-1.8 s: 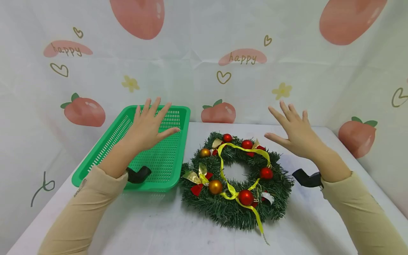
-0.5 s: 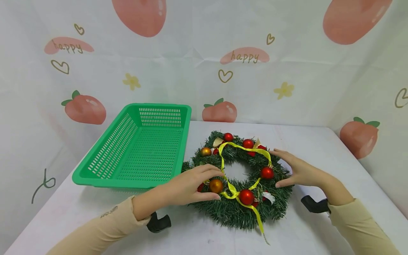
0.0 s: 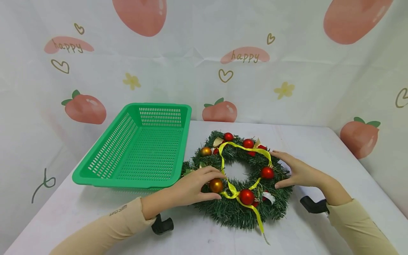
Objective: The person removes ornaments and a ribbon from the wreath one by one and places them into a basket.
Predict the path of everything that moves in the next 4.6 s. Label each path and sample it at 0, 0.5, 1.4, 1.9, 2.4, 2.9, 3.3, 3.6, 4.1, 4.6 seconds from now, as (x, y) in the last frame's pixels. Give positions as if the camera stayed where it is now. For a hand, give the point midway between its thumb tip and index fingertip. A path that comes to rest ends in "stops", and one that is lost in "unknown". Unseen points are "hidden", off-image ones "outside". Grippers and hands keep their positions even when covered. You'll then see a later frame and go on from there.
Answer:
gold ball ornament: (217, 186) (216, 186) (218, 185) (218, 185) (214, 173) (200, 147) (184, 129) (175, 123) (161, 121) (154, 124)
left hand: (223, 189) (220, 188) (221, 188) (222, 189) (217, 176) (201, 150) (184, 131) (174, 125) (160, 123) (153, 125)

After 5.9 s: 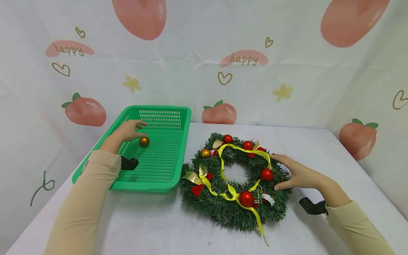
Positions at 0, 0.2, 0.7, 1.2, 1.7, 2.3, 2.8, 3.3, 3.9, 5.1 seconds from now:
gold ball ornament: (206, 154) (206, 154) (206, 154) (206, 154) (206, 154) (206, 154) (206, 154) (206, 153) (206, 153) (217, 136)
left hand: (143, 131) (146, 130) (159, 127) (188, 135) (213, 137) (226, 136) (221, 142) (217, 150) (215, 151) (218, 133)

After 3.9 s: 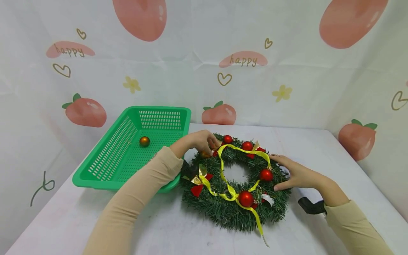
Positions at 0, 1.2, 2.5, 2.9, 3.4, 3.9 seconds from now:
gold ball ornament: (205, 154) (216, 136) (177, 127) (169, 127) (163, 126) (159, 125)
left hand: (215, 151) (218, 134) (176, 123) (169, 123) (162, 122) (157, 120)

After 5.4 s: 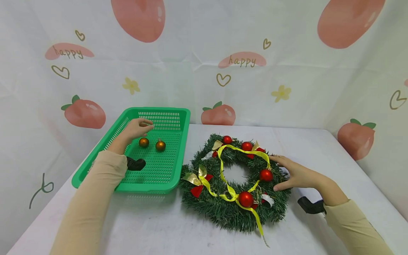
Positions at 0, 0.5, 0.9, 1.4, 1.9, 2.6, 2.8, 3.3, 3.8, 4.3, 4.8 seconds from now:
red ball ornament: (245, 200) (245, 200) (245, 200) (245, 200) (245, 200) (245, 200) (245, 200) (243, 195) (239, 189) (232, 181) (219, 164)
left hand: (150, 124) (168, 125) (194, 142) (226, 180) (243, 194) (247, 202) (246, 202) (244, 198) (241, 193) (232, 183) (218, 167)

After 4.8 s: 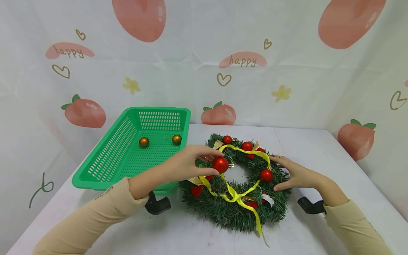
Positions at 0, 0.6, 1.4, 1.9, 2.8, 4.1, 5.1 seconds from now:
red ball ornament: (220, 164) (202, 143) (181, 127) (170, 123) (163, 124) (158, 129) (158, 151)
left hand: (219, 167) (200, 144) (178, 128) (168, 123) (160, 123) (155, 129) (184, 130)

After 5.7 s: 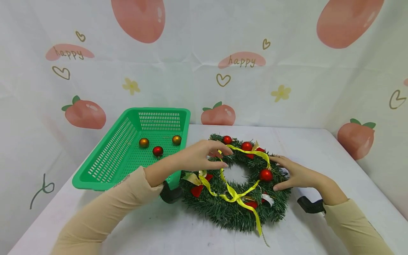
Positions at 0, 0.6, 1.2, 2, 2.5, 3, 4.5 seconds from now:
red ball ornament: (266, 175) (266, 175) (267, 175) (267, 176) (266, 174) (263, 174) (235, 160)
left hand: (228, 162) (257, 181) (269, 176) (270, 179) (269, 178) (266, 178) (236, 163)

